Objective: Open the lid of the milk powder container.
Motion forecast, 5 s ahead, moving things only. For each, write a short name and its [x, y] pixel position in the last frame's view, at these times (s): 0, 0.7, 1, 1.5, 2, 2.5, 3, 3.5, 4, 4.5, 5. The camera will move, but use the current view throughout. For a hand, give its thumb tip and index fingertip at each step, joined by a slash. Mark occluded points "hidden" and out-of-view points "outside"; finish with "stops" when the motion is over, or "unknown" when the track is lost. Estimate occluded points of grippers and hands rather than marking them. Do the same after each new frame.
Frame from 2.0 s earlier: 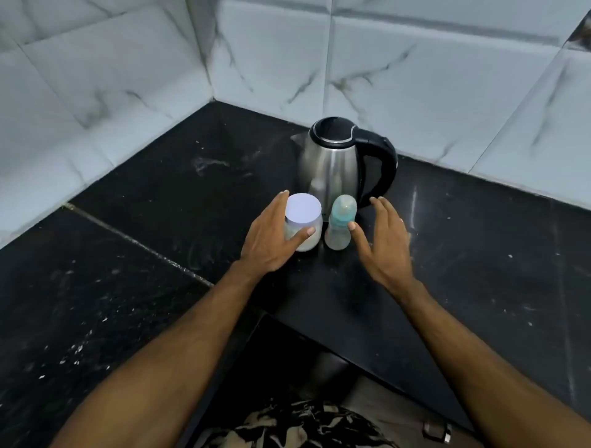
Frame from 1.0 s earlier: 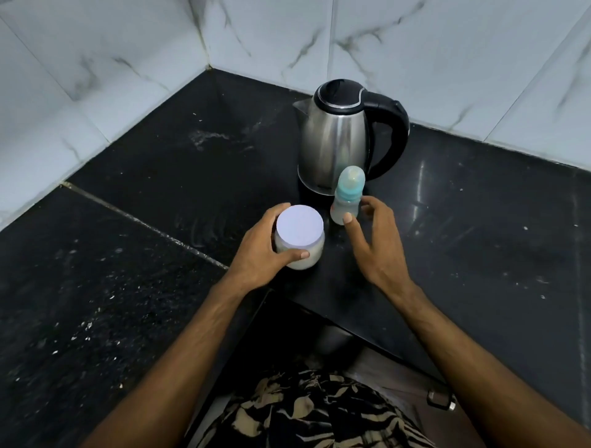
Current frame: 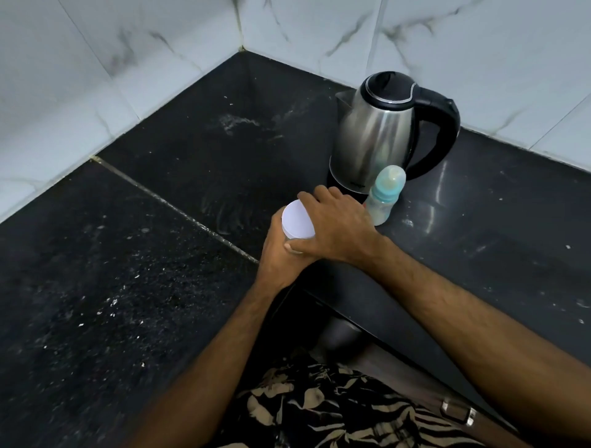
left hand: [334, 249]/[310, 202] [323, 253]/[306, 199] stops
right hand: [285, 242]/[298, 193] [292, 243]/[286, 187] [292, 245]/[286, 202] [296, 255]/[280, 194] [292, 244]/[282, 190] [301, 244]/[284, 205] [287, 234]/[297, 182] [290, 242]/[287, 186] [292, 236]/[282, 183] [293, 246]/[280, 189] [286, 240]/[295, 187]

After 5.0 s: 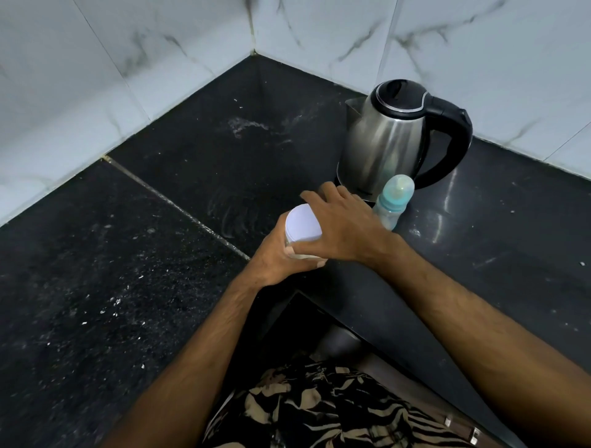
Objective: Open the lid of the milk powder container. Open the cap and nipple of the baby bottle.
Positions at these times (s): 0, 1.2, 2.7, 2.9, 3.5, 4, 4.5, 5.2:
clear milk powder jar: [303, 249] [310, 237] stops
lavender jar lid: [305, 224] [368, 250] [366, 290] stops
clear baby bottle: [388, 216] [388, 216] [388, 216] [388, 216] [395, 236] [391, 247] stops
clear dome bottle cap: [399, 188] [399, 188] [399, 188] [399, 188] [413, 207] [412, 226] [412, 225] [502, 227]
bottle nipple with teal ring: [393, 201] [393, 201] [393, 201] [393, 201] [405, 218] [397, 236] stops
left hand: [325, 265]/[307, 209] [324, 265]/[309, 213] [355, 216]/[338, 172] [386, 213]/[374, 170] [401, 250]/[387, 201] [417, 253]/[404, 222] [416, 254]/[409, 224] [413, 256]/[401, 226]
right hand: [290, 247]/[301, 194] [355, 272]/[375, 229] [392, 235]/[415, 208] [394, 207]/[425, 174] [396, 220]/[413, 193] [394, 240]/[412, 208] [393, 240]/[409, 209] [483, 231]/[507, 214]

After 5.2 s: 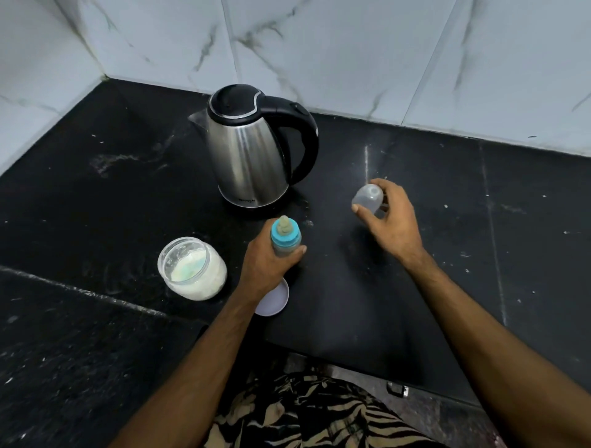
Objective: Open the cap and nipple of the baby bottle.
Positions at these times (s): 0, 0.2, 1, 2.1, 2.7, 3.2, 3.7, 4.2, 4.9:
clear dome bottle cap: [368, 199] [380, 211] [388, 217] stops
right hand: [355, 207]/[370, 186] [367, 219]/[381, 201] [376, 225]/[393, 204] [269, 243]/[286, 218] [265, 245]/[282, 206] [267, 254]/[283, 198] [269, 243]/[286, 197] [273, 243]/[282, 199] [269, 248]/[279, 199]

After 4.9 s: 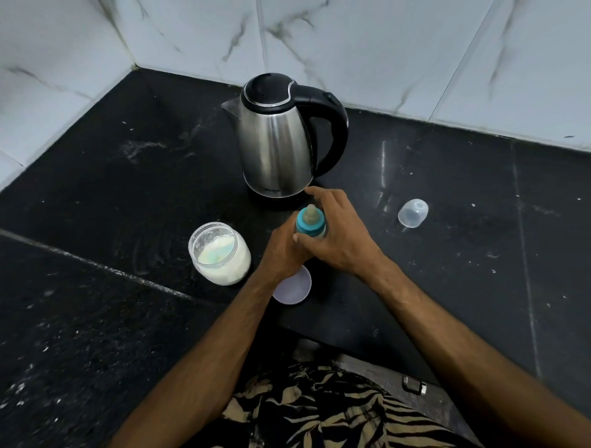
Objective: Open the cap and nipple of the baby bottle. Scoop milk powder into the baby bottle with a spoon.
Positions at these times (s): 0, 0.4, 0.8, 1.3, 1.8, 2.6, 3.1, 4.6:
clear baby bottle: [308, 237] [309, 238] [310, 235] [314, 230] [318, 230] [320, 233] [320, 235] [297, 235]
bottle nipple with teal ring: [311, 220] [312, 221] [317, 211] [421, 218] [441, 238] [437, 239] [431, 267] [431, 267]
left hand: [324, 241]/[314, 217] [324, 239]/[312, 214] [330, 242]/[319, 211] [325, 243]/[313, 221] [325, 243]/[314, 220] [325, 244]/[314, 220] [327, 252]/[304, 211] [240, 272]/[205, 233]
right hand: [296, 237]/[307, 189] [296, 238]/[302, 190] [301, 224]/[309, 199] [400, 233]/[413, 209] [419, 250]/[437, 227] [412, 254]/[431, 225] [439, 222]/[455, 210] [240, 244]/[240, 236]

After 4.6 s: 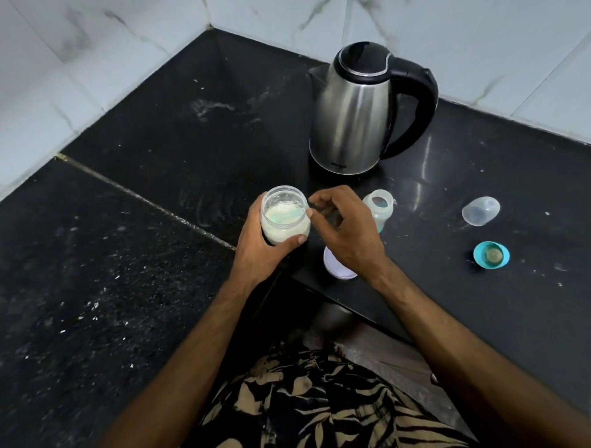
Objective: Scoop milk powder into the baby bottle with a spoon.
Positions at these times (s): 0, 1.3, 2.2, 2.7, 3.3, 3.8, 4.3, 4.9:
mint green measuring scoop: [286, 219] [284, 217] [275, 225] [281, 216] stops
right hand: [311, 210]/[313, 203] [298, 204]/[296, 201] [288, 219]/[290, 226] [299, 210]/[295, 214] [299, 204]/[296, 208] [303, 213]/[303, 212] [302, 210]/[302, 210] [302, 207]/[304, 208]

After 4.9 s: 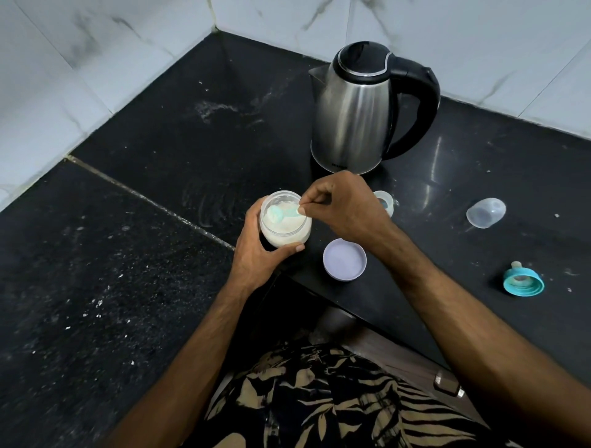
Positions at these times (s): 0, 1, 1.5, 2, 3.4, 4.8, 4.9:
clear milk powder jar: [285, 221] [285, 217] [297, 218] stops
clear baby bottle: [383, 204] [383, 204] [383, 204] [383, 204] [393, 219] stops
mint green measuring scoop: [282, 213] [306, 190] [355, 172] [398, 184] [379, 200] [381, 201] [386, 201]
left hand: [302, 247]/[270, 199] [301, 240]/[265, 190] [336, 212]/[297, 164] [387, 233]/[356, 192] [389, 226]/[375, 195] stops
right hand: [300, 208]/[301, 209] [333, 186]/[332, 189] [384, 171]/[383, 173] [428, 184]/[427, 187] [397, 200]/[380, 192] [396, 202]/[390, 200] [398, 193]/[395, 189]

